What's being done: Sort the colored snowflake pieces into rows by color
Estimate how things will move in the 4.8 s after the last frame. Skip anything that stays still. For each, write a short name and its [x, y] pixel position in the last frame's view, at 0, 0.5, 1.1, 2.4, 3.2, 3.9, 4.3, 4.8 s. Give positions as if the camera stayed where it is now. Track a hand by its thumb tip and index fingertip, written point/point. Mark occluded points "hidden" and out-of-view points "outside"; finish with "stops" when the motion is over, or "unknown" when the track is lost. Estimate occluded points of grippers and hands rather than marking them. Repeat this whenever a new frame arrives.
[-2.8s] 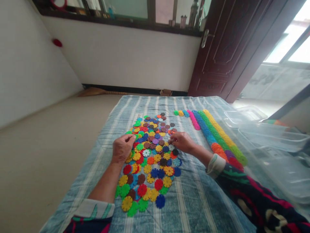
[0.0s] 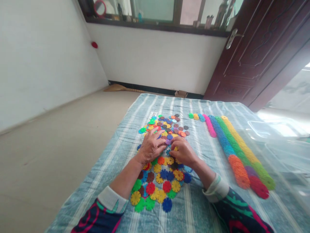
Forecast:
light blue snowflake piece: hidden [169, 144] [169, 145] [181, 126] [201, 117] hidden hidden hidden
left hand: [165, 145]/[166, 143] [164, 144]/[164, 143] [165, 145]/[165, 145] [159, 135]/[159, 136] [141, 130]/[141, 131] [145, 132]/[145, 133] stops
right hand: [170, 151]/[171, 152] [175, 144]/[176, 145] [173, 145]/[174, 147] [184, 130]/[183, 131] [202, 119]/[201, 117] [170, 148]/[173, 147] [171, 148]/[174, 147] [175, 125]/[176, 131]

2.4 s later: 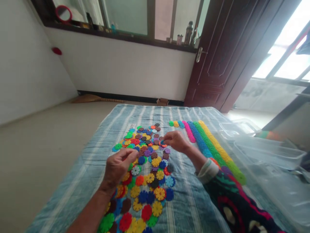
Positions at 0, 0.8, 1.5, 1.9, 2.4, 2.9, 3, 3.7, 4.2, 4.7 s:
light blue snowflake piece: [161, 138] [182, 125] hidden hidden hidden hidden hidden hidden hidden hidden
left hand: [137, 153]/[137, 154] [116, 150]/[117, 151] [120, 152]/[122, 153] [118, 152]/[120, 153] [119, 152]/[121, 154] [120, 152]/[122, 154] stops
right hand: [164, 142]/[164, 144] [183, 128]/[181, 125] [152, 165]/[155, 163] [153, 165]/[156, 163] [155, 138]/[157, 144] [157, 138]/[158, 141] [157, 136]/[160, 140] [156, 144]/[155, 143] [157, 142]/[154, 140] [152, 138]/[153, 136]

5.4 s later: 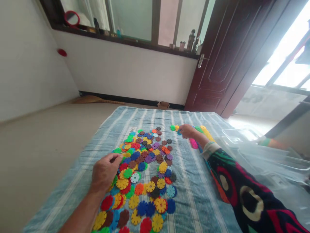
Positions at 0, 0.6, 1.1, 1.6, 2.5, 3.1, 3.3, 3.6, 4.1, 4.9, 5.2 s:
light blue snowflake piece: hidden hidden hidden [151, 135] [165, 130] [183, 132] [185, 133] stops
right hand: [178, 133]/[178, 133] [188, 132]/[185, 130] [168, 132]/[167, 134] [155, 138]/[154, 137] [165, 129]/[163, 128] [185, 135]/[182, 134] [187, 133]/[183, 133] [185, 136]/[181, 134] [188, 133]/[182, 131] [180, 137]/[175, 136] [171, 157]/[169, 158]

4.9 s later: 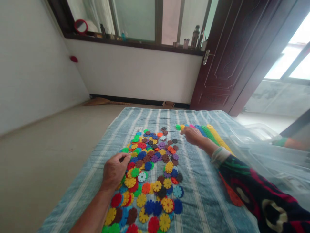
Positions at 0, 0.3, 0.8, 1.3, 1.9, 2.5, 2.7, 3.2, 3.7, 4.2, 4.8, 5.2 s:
yellow snowflake piece: [169, 168] [169, 168] [169, 168] [170, 165] [166, 169] [174, 157] [181, 158] [183, 150] [185, 127] stops
left hand: [129, 156]/[130, 157] [130, 156]/[130, 157] [144, 160]/[145, 161] [171, 169]/[171, 165] [163, 171]/[167, 171] [176, 159]/[172, 153] [181, 158]/[179, 154] [182, 151]/[182, 148] [183, 128]/[185, 128] [179, 127]/[181, 126] [176, 126]/[177, 127] [164, 148]/[165, 151]
right hand: [186, 136]/[181, 135] [177, 157]/[176, 158] [180, 175]/[180, 177] [179, 174]/[181, 177] [180, 174]/[181, 177] [179, 171]/[178, 172] [181, 167]/[179, 165] [183, 163]/[182, 166] [181, 166]/[180, 168] [180, 167]/[179, 169] [181, 167]/[180, 169] [185, 166]/[182, 168]

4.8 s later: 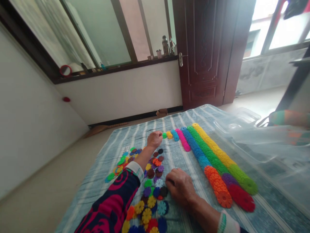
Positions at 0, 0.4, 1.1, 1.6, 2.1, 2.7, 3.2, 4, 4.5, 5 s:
yellow snowflake piece: [139, 207] [139, 207] [139, 207] [139, 207] [141, 213] [138, 218] [161, 152] [171, 138] stops
yellow snowflake piece: [152, 201] [152, 201] [152, 201] [152, 201] [152, 201] [152, 201] [152, 201] [152, 201] [150, 222] [150, 212]
left hand: [161, 137]/[163, 137] [148, 165]/[151, 168] [144, 173]/[146, 176] [148, 168]/[147, 169] [141, 218]/[142, 210] [137, 220]/[135, 217] [160, 152]/[160, 152] [163, 141]/[165, 140] [147, 226]/[146, 225] [151, 213]/[146, 214]

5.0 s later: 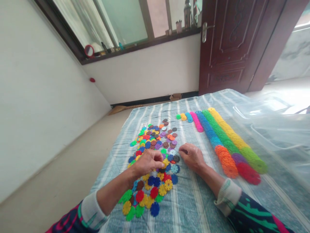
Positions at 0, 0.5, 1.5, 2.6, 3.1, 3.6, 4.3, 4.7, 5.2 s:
yellow snowflake piece: [164, 166] [167, 163] [169, 146] [182, 116] [185, 119] stops
yellow snowflake piece: [168, 184] [168, 184] [168, 184] [168, 184] [168, 184] [168, 184] [168, 182] [164, 194] [165, 199]
left hand: [164, 167]/[160, 167] [165, 163]/[165, 164] [169, 149]/[165, 148] [182, 120]/[180, 118] [175, 125]/[176, 126] [168, 189]/[168, 189] [168, 185]/[165, 188] [161, 194]/[161, 192] [161, 203]/[160, 202]

